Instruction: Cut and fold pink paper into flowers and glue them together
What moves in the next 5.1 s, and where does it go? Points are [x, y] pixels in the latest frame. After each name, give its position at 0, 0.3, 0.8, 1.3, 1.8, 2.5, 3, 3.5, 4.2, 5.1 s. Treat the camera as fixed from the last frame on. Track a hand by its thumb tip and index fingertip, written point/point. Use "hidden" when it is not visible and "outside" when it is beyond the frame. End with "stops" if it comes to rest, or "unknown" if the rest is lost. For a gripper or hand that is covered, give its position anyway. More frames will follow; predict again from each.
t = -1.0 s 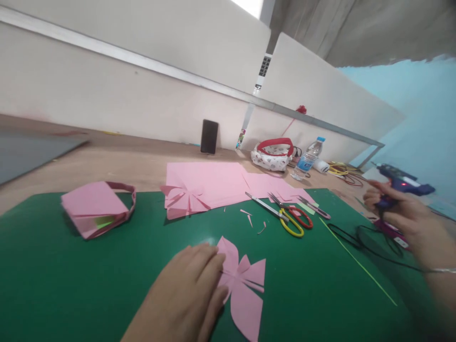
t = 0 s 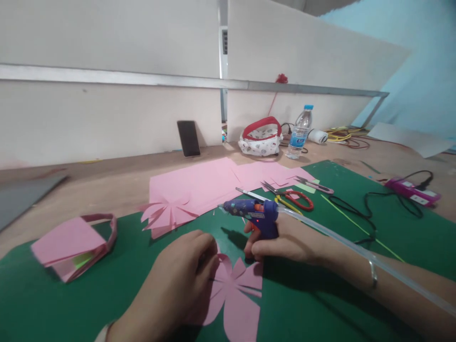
blue hot glue gun: [258, 212] [257, 217] [255, 213] [254, 215] [253, 220] [266, 227] [278, 235] [278, 241] [276, 246] [279, 234]
pink paper flower cutout: [232, 288] [235, 289] [240, 306] [233, 274] [239, 276] [240, 280] [241, 274] stops
left hand: [214, 252]/[213, 264] [221, 258]/[219, 274] [229, 280]/[233, 294] [220, 259]/[228, 263] [230, 263]/[234, 274] [234, 268]/[231, 284] [231, 265]/[223, 289] [231, 264]/[223, 287] [231, 264]/[222, 287] [232, 262]/[225, 283]
right hand: [252, 254]/[249, 240] [256, 265]/[246, 237] [256, 260]/[248, 239] [254, 261]/[246, 239] [257, 261]/[246, 242] [276, 262]/[273, 245] [286, 266]/[295, 260] [288, 272]/[295, 265] [282, 278]/[293, 262] [288, 264]/[295, 261]

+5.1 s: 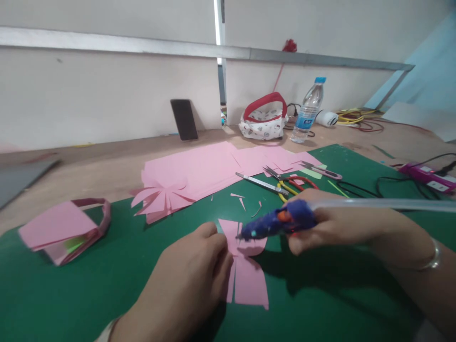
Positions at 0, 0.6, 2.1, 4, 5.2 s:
blue hot glue gun: [281, 221] [280, 232] [276, 241] [277, 230] [276, 242]
pink paper flower cutout: [238, 261] [238, 261] [237, 262] hidden [235, 271]
left hand: [229, 248]/[222, 269] [229, 247]/[223, 266] [220, 247]/[215, 262] unknown
right hand: [290, 254]/[298, 249] [290, 266]/[298, 253] [283, 273]/[295, 258] [287, 265]/[291, 258] [286, 282]/[301, 262]

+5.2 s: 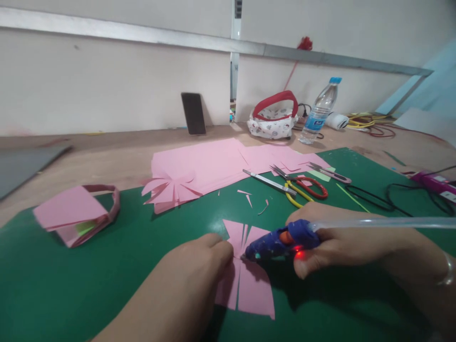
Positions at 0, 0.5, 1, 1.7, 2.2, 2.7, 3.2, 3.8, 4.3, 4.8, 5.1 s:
blue hot glue gun: [284, 240] [295, 231] [285, 220] [273, 208] [275, 211] [284, 208] [287, 240] [280, 244] [278, 238] [286, 224] [295, 219]
pink paper flower cutout: [241, 266] [240, 259] [239, 249] [237, 246] stops
left hand: [209, 276]/[220, 289] [222, 259]/[220, 276] [227, 252]/[219, 266] [226, 243]/[224, 254] [225, 239]/[219, 249] [226, 235]/[219, 230] [226, 234]/[220, 230] [225, 236]/[222, 231] [225, 241]/[223, 250] [225, 242]/[225, 250] [227, 238]/[228, 243]
right hand: [295, 280]/[309, 261] [305, 271]/[315, 258] [285, 255]/[295, 244] [263, 237]/[257, 229] [267, 239]/[265, 235] [273, 233]/[279, 231] [286, 261]/[292, 256] [281, 266]/[291, 259] [281, 260]/[295, 258] [284, 251]/[300, 243] [289, 247]/[302, 242]

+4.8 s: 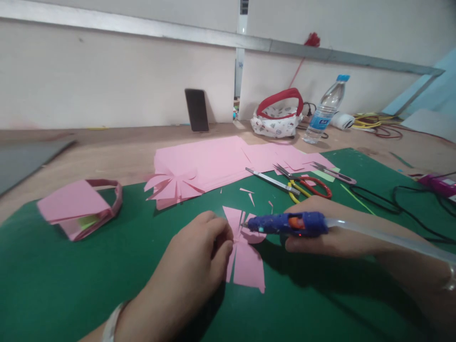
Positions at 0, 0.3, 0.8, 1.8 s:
blue hot glue gun: [291, 224] [300, 219] [285, 230] [283, 233]
right hand: [288, 251]/[304, 244] [294, 247]/[307, 243] [289, 259]/[300, 249] [285, 261]/[296, 253]

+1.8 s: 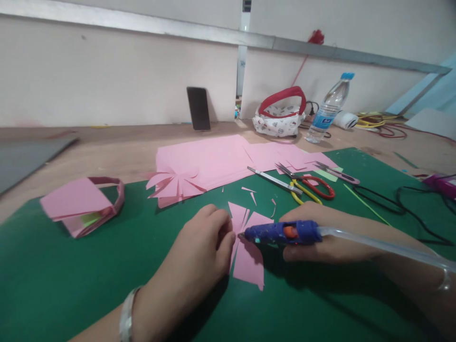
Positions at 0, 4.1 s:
blue hot glue gun: [285, 233] [262, 253]
pink paper flower cutout: [241, 243] [240, 264]
left hand: [230, 232]/[229, 242] [250, 307]/[251, 301]
right hand: [288, 261]/[299, 253] [259, 288]/[256, 277]

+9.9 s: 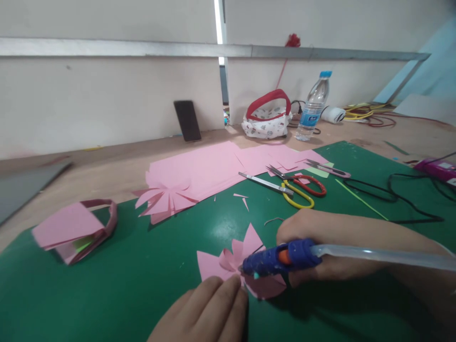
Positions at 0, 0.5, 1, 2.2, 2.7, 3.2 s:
blue hot glue gun: [281, 258] [290, 213] [264, 242] [264, 242] [261, 242] [266, 233]
right hand: [292, 287]/[297, 271] [286, 245]/[285, 242] [258, 288]/[264, 261] [263, 283]/[275, 263] [261, 279]/[273, 266] [262, 265]/[272, 262]

